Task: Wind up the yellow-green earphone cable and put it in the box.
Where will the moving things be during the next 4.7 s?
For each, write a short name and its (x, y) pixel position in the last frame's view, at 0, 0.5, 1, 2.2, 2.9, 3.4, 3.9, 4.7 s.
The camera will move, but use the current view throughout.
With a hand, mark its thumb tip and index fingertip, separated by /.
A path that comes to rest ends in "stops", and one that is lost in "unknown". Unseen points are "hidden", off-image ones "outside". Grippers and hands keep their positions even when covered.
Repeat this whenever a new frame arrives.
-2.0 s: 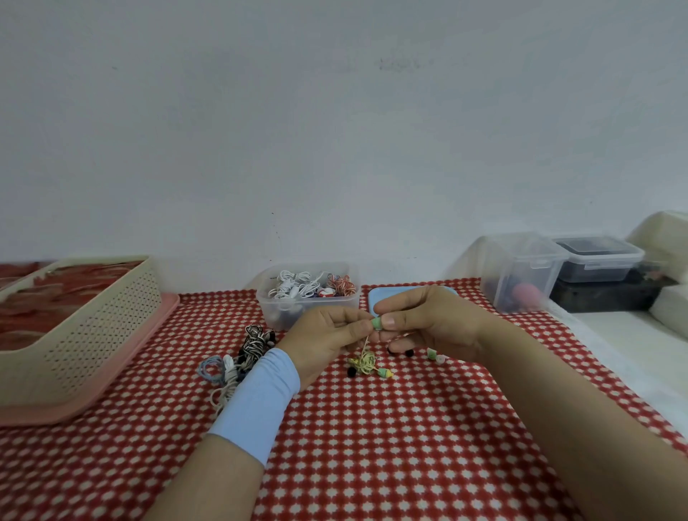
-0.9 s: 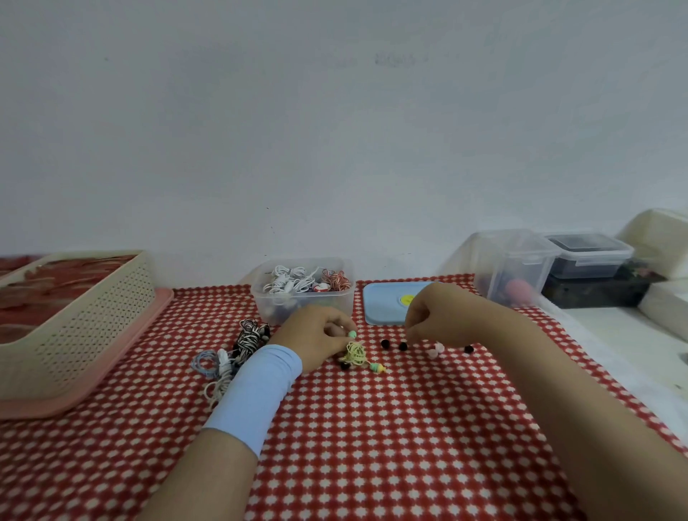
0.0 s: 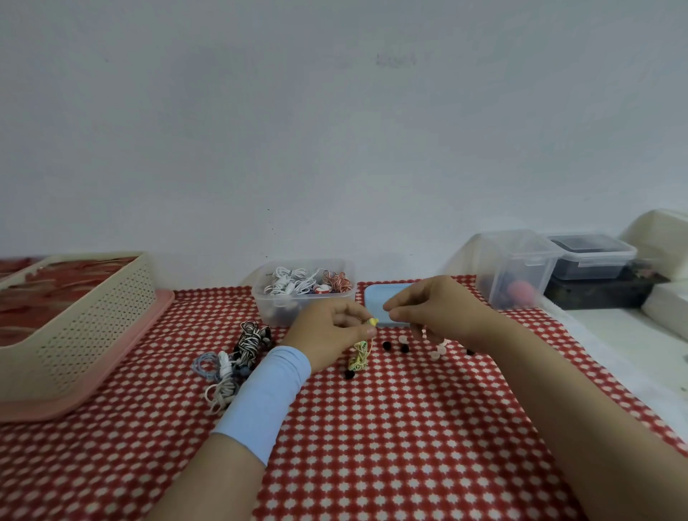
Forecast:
yellow-green earphones: (360, 356) (356, 354) (363, 355) (359, 364) (360, 367) (360, 371) (362, 368) (350, 352)
green ear tip: hidden (376, 311) (373, 311) (368, 315) (371, 321) (373, 327) (373, 323) (344, 300)
left hand: (377, 331)/(373, 319) (368, 315)/(373, 309) (366, 313)/(375, 309) (364, 315)/(365, 310) (366, 318)/(368, 319) (371, 330)/(374, 325) (371, 328)/(374, 324) (339, 306)/(347, 287)
right hand: (392, 311)/(388, 312) (379, 307)/(371, 316) (376, 309)/(363, 315) (372, 318)/(367, 311) (371, 314)/(363, 301) (377, 326)/(365, 322) (378, 324)/(362, 320) (370, 359)/(338, 338)

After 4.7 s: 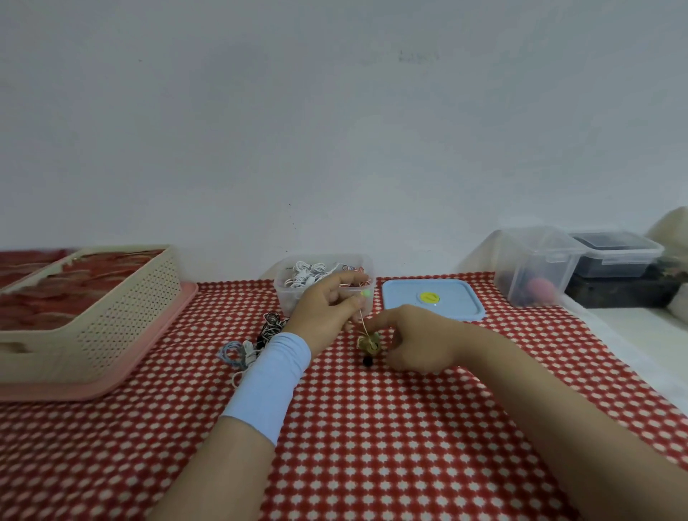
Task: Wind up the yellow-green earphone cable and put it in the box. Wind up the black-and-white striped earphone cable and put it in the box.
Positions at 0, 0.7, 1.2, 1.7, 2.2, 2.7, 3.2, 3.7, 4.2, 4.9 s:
yellow-green earphones: (370, 344) (351, 240) (316, 273) stops
black-and-white striped earphones: (271, 328) (271, 328) (271, 328) (271, 328) (268, 344) (297, 291) (295, 297) (349, 329) (355, 340) (355, 343)
bunch of blue and white earphones: (240, 357) (240, 357) (240, 357) (240, 357) (240, 357) (264, 357) (266, 361) (275, 328) stops
black ear tip: (405, 340) (405, 340) (405, 340) (405, 340) (405, 340) (405, 340) (405, 340) (405, 340) (405, 340) (383, 313)
left hand: (359, 299)/(367, 280) (320, 240)/(320, 234) (293, 267)/(300, 262) (280, 266)/(289, 268) (253, 327)/(257, 318) (291, 298)/(294, 283) (280, 279)/(283, 285) (344, 327)/(345, 323) (360, 316)/(372, 314) (352, 303)/(369, 296)
right hand: (389, 351)/(358, 331) (350, 242)/(345, 232) (319, 267)/(322, 251) (318, 251)/(303, 256) (279, 337)/(259, 322) (293, 280)/(299, 289) (296, 294)/(291, 291) (362, 337)/(347, 319) (397, 319)/(384, 318) (374, 298)/(375, 310)

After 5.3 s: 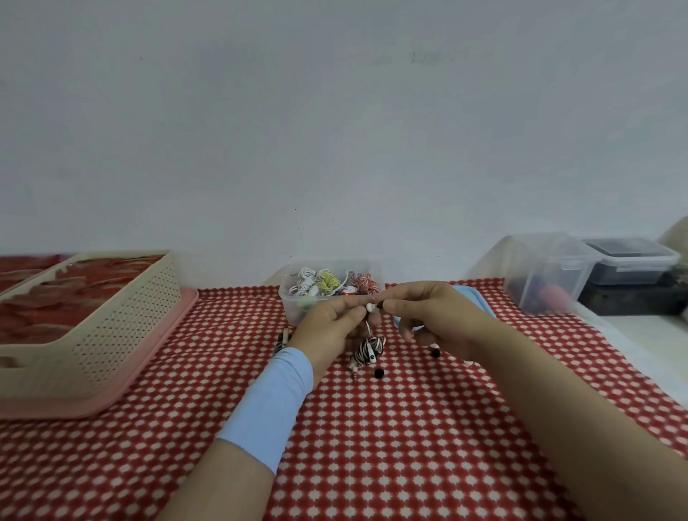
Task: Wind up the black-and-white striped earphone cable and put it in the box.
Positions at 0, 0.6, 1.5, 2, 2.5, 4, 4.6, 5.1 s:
left hand: (363, 310)/(378, 302) (370, 312)/(378, 316) (367, 311)/(374, 314) (365, 308)/(374, 308) (369, 314)/(380, 314) (370, 314)/(377, 316) (370, 304)/(383, 306) (368, 307)/(380, 314)

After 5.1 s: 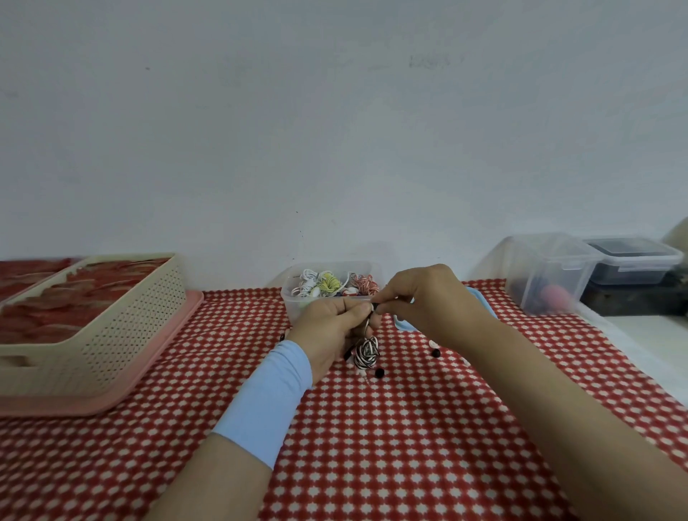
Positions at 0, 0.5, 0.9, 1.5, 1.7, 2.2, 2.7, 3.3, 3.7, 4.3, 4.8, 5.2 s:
black-and-white striped earphones: (365, 352) (368, 342) (360, 351) (369, 350) (368, 349) (361, 354) (369, 350) (370, 351) (366, 343) (346, 347) (353, 383) (349, 380)
black ear tip: (374, 306) (373, 296) (373, 304) (373, 305) (373, 305) (374, 305) (370, 305) (376, 306) (373, 301) (373, 355) (373, 406) (363, 406)
black ear tip: (380, 373) (380, 373) (380, 373) (380, 373) (380, 373) (380, 373) (380, 373) (380, 373) (380, 373) (380, 373) (387, 354) (382, 338)
left hand: (368, 308)/(380, 314) (367, 298)/(376, 302) (367, 301)/(376, 309) (369, 307)/(372, 308) (366, 306)/(369, 306) (367, 306)/(376, 309) (365, 307)/(372, 308) (369, 312)/(368, 304) (366, 310)/(366, 302) (351, 311)/(362, 304) (372, 347)/(374, 349) (332, 383)/(349, 363)
right hand: (379, 308)/(371, 302) (380, 299)/(375, 294) (380, 303)/(371, 299) (376, 305)/(370, 302) (375, 306)/(369, 303) (375, 306)/(364, 311) (373, 304)/(366, 305) (378, 313)/(371, 303) (378, 310)/(372, 291) (375, 360)/(378, 356) (394, 352)/(388, 354) (385, 334)/(373, 340)

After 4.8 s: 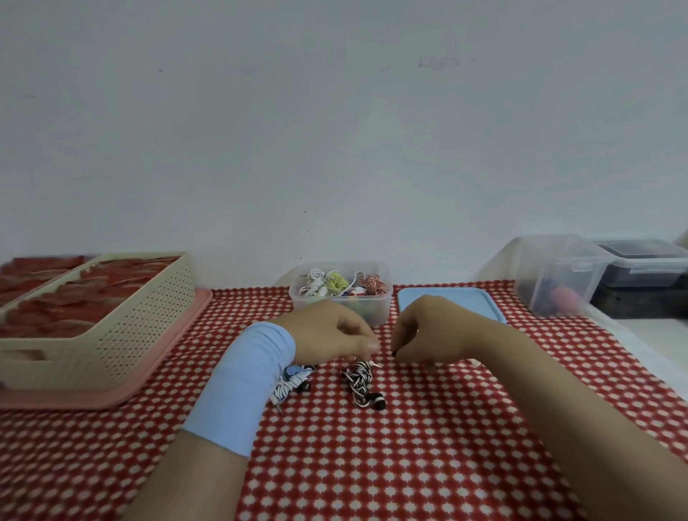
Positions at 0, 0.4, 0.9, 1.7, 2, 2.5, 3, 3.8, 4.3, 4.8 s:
black-and-white striped earphones: (360, 381) (356, 379) (369, 359) (380, 342) (379, 342) (386, 342) (387, 347) (388, 356) (386, 364) (384, 355)
black ear tip: (381, 405) (370, 405) (377, 383) (397, 355) hidden hidden hidden hidden hidden hidden
black ear tip: (394, 353) (389, 337) (382, 316) (391, 304) (390, 302) (385, 307) (387, 314) (390, 308) (389, 315) (383, 307)
left hand: (380, 346)/(381, 348) (339, 381)/(356, 362) (367, 342)/(362, 345) (376, 298)/(387, 299) (376, 303)/(386, 299) (377, 309)/(389, 303) (379, 314)/(391, 312) (381, 309)/(392, 305) (380, 315)/(392, 312) (375, 310)/(385, 311)
right hand: (401, 352)/(396, 353) (393, 334)/(380, 340) (384, 316)/(382, 321) (396, 302)/(386, 306) (394, 301)/(384, 303) (391, 305)/(380, 308) (391, 314)/(381, 315) (395, 309)/(379, 307) (390, 314)/(382, 312) (386, 305)/(382, 308)

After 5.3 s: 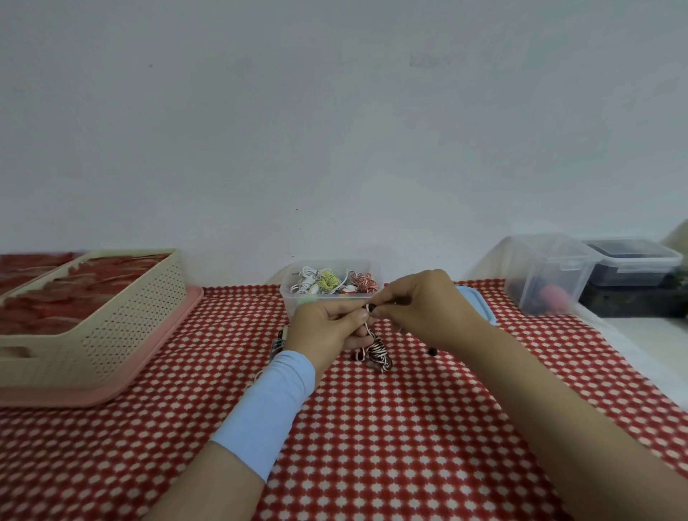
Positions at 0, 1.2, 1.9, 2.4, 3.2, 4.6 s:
black-and-white striped earphones: (376, 353) (364, 343) (368, 343) (370, 349) (371, 359) (374, 360)
left hand: (364, 315)/(372, 308) (357, 302)/(366, 294) (362, 308)/(370, 296) (367, 315)/(378, 305) (371, 317)/(382, 313) (371, 314)/(378, 312)
right hand: (376, 310)/(368, 305) (370, 302)/(362, 293) (372, 308)/(367, 299) (381, 309)/(371, 307) (383, 310)/(374, 309) (381, 318)/(369, 294)

